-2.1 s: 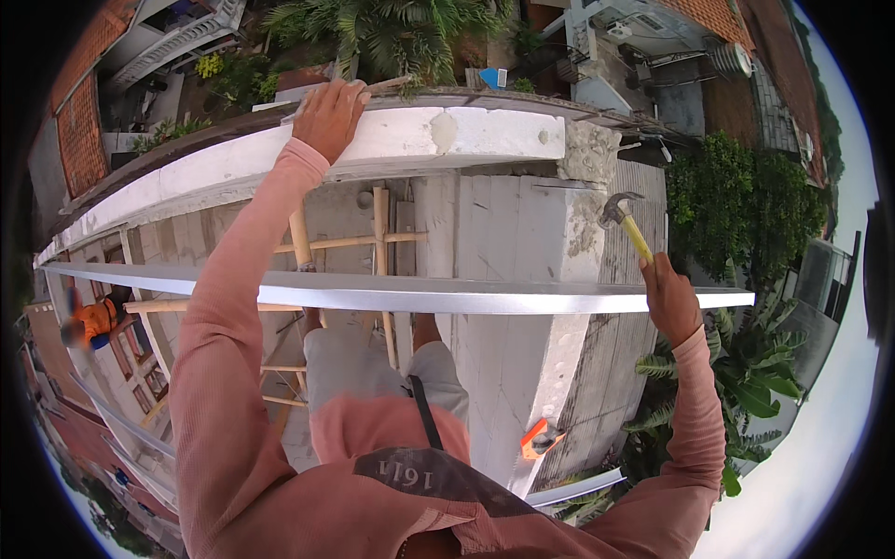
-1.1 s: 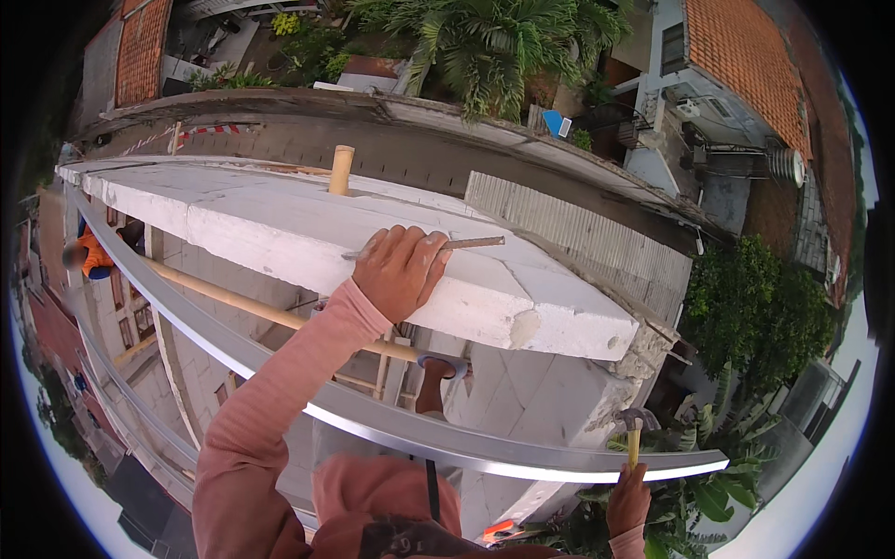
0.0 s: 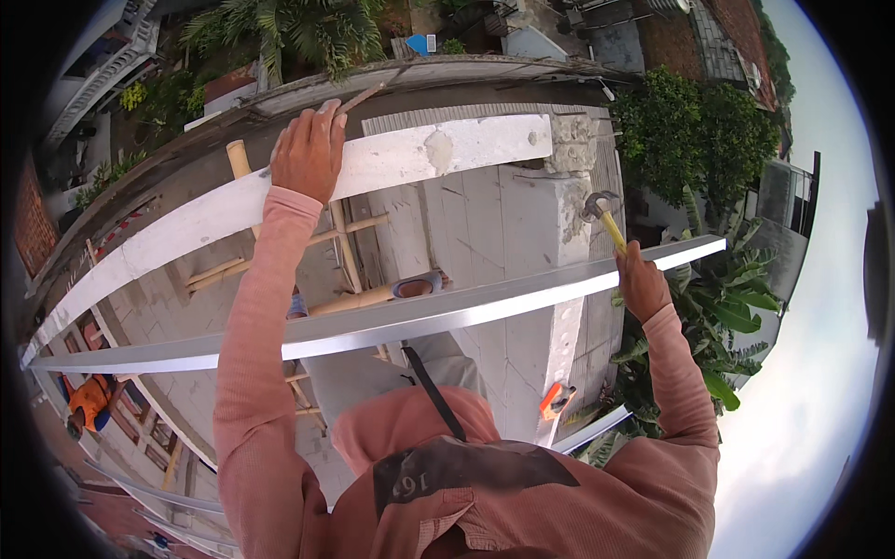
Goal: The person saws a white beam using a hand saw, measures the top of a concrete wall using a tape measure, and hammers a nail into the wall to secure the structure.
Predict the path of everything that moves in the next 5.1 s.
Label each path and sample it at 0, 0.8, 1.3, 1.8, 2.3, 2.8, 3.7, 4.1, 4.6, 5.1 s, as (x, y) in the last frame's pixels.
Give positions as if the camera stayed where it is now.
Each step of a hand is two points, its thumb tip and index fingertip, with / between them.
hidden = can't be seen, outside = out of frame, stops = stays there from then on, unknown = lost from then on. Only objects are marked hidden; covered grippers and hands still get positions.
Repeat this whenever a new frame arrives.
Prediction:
yellow-handled claw hammer: (617, 235) (644, 345) (648, 363) (702, 321) (704, 267) (695, 254) (701, 296) (716, 307) (716, 289) (672, 258)
thin metal chisel: (333, 112) (553, 120) (610, 154) (621, 175) (626, 165) (618, 166) (592, 168) (596, 163) (595, 157) (587, 165)
left hand: (341, 122)/(335, 105) (572, 114)/(551, 97) (611, 176)/(600, 159) (618, 194)/(615, 166) (618, 186)/(615, 161) (613, 183)/(611, 157) (604, 185)/(590, 166) (596, 182)/(590, 163) (595, 177)/(584, 155) (581, 182)/(576, 162)
right hand: (618, 256)/(631, 258) (647, 352)/(629, 356) (651, 375)/(630, 377) (702, 330)/(682, 325) (706, 265)/(686, 266) (694, 252)/(679, 264) (703, 304)/(683, 301) (715, 315)/(698, 309) (711, 290)/(692, 283) (670, 264)/(653, 263)

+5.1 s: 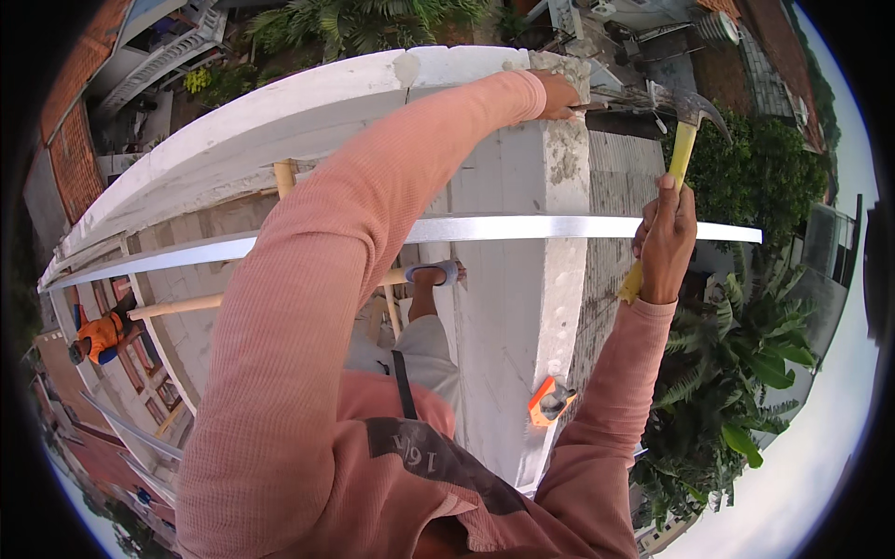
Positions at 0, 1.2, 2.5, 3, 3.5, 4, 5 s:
yellow-handled claw hammer: (675, 175) (704, 275) (614, 170) (649, 167) (620, 157) (610, 168) (688, 266)
thin metal chisel: (582, 106) (603, 98) (385, 46) (385, 51) (387, 60) (375, 66) (569, 78)
left hand: (575, 120)/(572, 106) (557, 103)/(573, 110) (390, 56)/(385, 44) (394, 58)/(389, 45) (404, 59)/(399, 47) (394, 58)/(390, 44) (585, 89)/(573, 81)
right hand: (672, 178)/(655, 186) (714, 278)/(691, 271) (613, 153)/(603, 157) (642, 160)/(630, 158) (625, 148)/(608, 147) (615, 153)/(596, 158) (702, 278)/(677, 273)

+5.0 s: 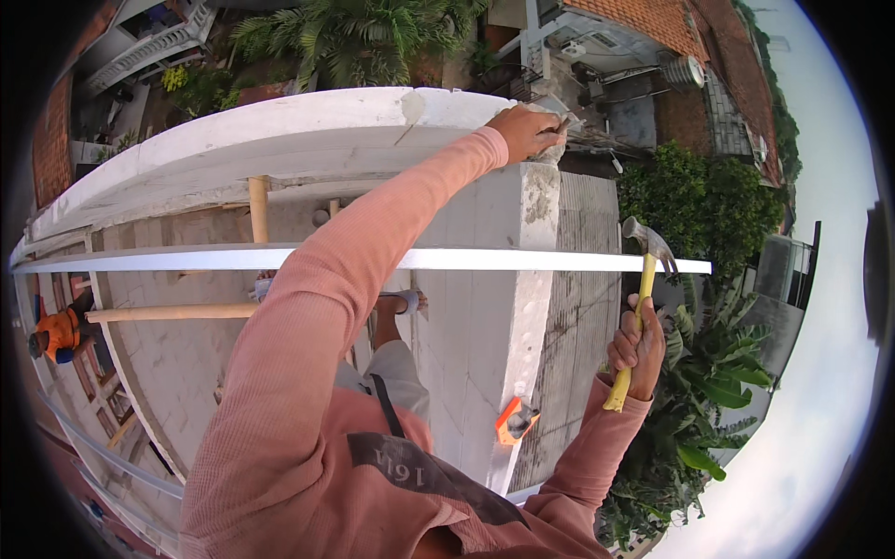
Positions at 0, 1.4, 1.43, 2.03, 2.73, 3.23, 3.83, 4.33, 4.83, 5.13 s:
yellow-handled claw hammer: (645, 293) (617, 212) (617, 208) (609, 198) (650, 217) (664, 267) (631, 255) (588, 208) (461, 227) (358, 139)
thin metal chisel: (551, 130) (577, 148) (575, 145) (566, 146) (550, 141) (503, 153) (470, 122) (449, 126) (391, 107) (351, 97)
left hand: (564, 142)/(553, 133) (574, 166)/(572, 152) (572, 166)/(570, 151) (564, 162)/(558, 149) (549, 152)/(540, 142) (510, 155)/(508, 155) (472, 112)/(464, 121) (458, 132)/(443, 146) (477, 165)/(471, 175) (401, 105)/(398, 101)
right hand: (657, 303)/(635, 299) (611, 213)/(610, 220) (619, 214)/(615, 222) (609, 207)/(604, 217) (642, 222)/(630, 228) (660, 271)/(645, 269) (642, 248)/(625, 251) (580, 192)/(567, 195) (472, 243)/(475, 232) (561, 154)/(568, 158)

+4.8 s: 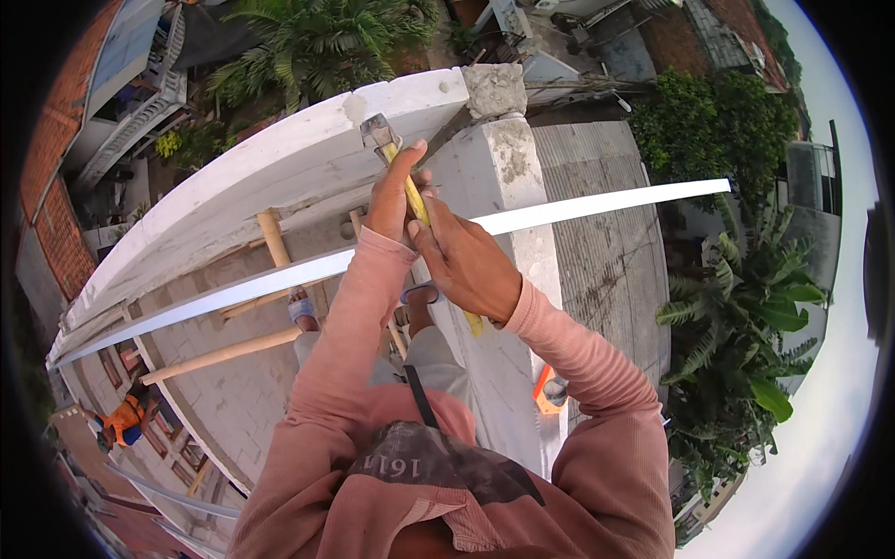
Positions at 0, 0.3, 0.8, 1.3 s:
yellow-handled claw hammer: (417, 207) (309, 155) (259, 146) (254, 149)
thin metal chisel: (329, 117) (289, 122) (243, 150) (237, 156)
left hand: (414, 143)/(422, 153) (335, 112)/(333, 109) (285, 109)/(271, 98) (281, 113)/(268, 102)
right hand: (422, 219)/(431, 207) (521, 103)/(533, 105) (517, 110)/(539, 109) (510, 117)/(535, 115)

